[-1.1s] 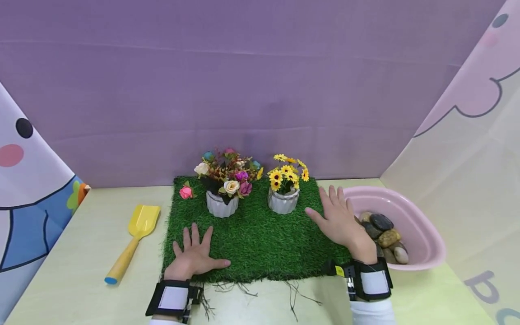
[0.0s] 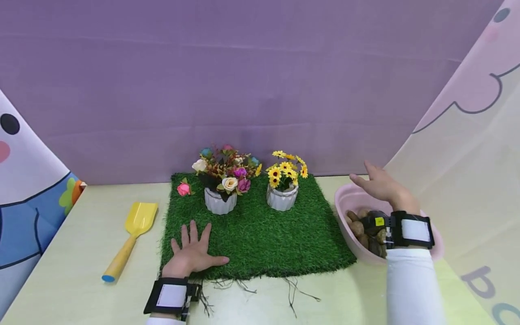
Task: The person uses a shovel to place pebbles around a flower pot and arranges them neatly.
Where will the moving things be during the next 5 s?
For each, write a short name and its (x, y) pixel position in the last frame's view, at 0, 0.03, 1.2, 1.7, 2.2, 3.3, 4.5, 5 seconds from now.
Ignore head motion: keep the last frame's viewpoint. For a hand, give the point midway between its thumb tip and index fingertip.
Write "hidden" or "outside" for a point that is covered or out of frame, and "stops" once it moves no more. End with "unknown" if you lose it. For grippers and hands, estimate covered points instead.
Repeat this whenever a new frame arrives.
pink plastic basin of pebbles: (385, 224) (385, 224) (382, 224) (382, 223) (382, 225) (389, 236) (395, 253) (399, 259)
dark oval pebble: hidden hidden (370, 228) (370, 228) (371, 229) (381, 241) (384, 254) (388, 261)
right hand: (350, 168) (352, 169) (373, 187) (368, 181) (366, 185) (371, 199) (375, 209) (377, 213)

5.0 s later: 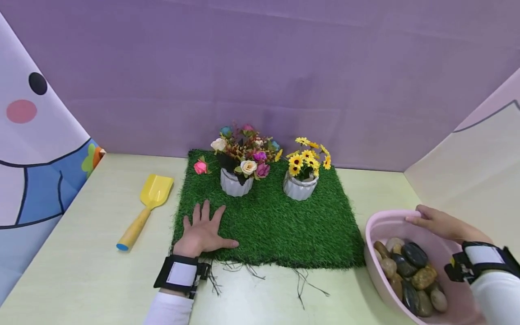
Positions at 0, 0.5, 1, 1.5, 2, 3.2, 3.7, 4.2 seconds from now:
pink plastic basin of pebbles: (420, 269) (418, 274) (420, 279) (412, 287) (403, 288) (364, 285) (349, 288) (337, 289)
dark oval pebble: (404, 266) (401, 273) (402, 282) (394, 295) (383, 290) (352, 297) (339, 300) (327, 301)
right hand: (400, 216) (396, 222) (403, 232) (395, 240) (391, 241) (359, 240) (346, 243) (337, 244)

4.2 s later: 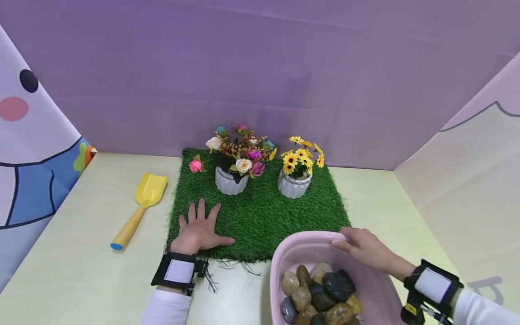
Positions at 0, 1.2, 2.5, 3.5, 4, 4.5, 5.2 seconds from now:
pink plastic basin of pebbles: (331, 284) (299, 284) (284, 281) stops
dark oval pebble: (321, 296) (292, 297) (275, 285) stops
right hand: (331, 240) (308, 240) (290, 231) (289, 227) (302, 206) (303, 210) (304, 211)

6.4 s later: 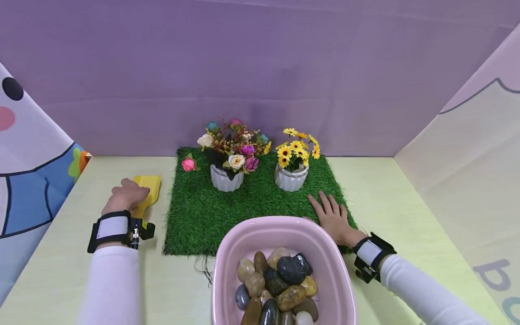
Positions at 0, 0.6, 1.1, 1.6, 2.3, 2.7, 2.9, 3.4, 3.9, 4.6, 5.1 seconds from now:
yellow toy shovel: (141, 204) (144, 204) (149, 210) (153, 209) (148, 210) (160, 196) (165, 190) (175, 178) (191, 175) (229, 172) (242, 178)
left hand: (142, 186) (149, 193) (150, 196) (157, 196) (152, 194) (164, 179) (168, 173) (177, 159) (194, 156) (228, 153) (242, 158)

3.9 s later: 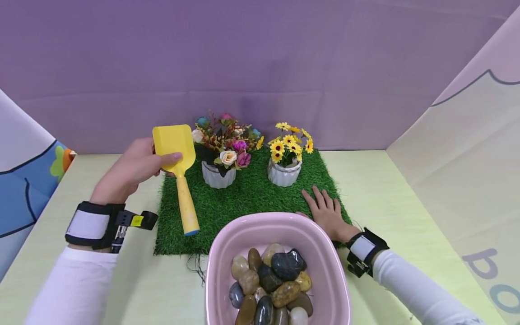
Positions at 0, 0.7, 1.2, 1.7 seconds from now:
yellow toy shovel: (179, 174) (219, 171) (234, 176) (239, 170)
left hand: (183, 154) (218, 150) (234, 155) (237, 148)

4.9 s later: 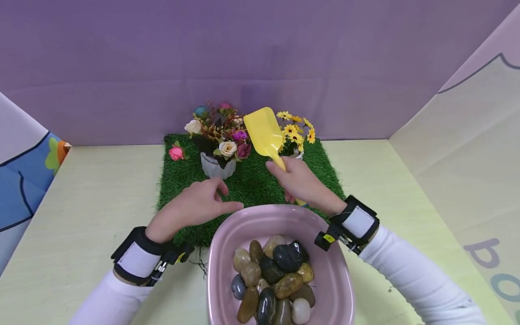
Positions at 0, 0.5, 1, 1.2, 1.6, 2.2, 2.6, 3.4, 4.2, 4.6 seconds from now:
yellow toy shovel: (273, 153) (280, 152) (281, 153) (280, 153) (277, 155) (285, 179) (286, 215) (292, 246) (300, 256) (289, 259)
dark oval pebble: (271, 270) (271, 270) (271, 270) (271, 270) (271, 270) (271, 270) (271, 270) (271, 270) (262, 271) (257, 272)
left hand: (233, 198) (237, 217) (234, 216) (233, 223) stops
right hand: (269, 171) (273, 169) (276, 169) (276, 169) (277, 167) (295, 185) (295, 214) (303, 236) (309, 253) (301, 258)

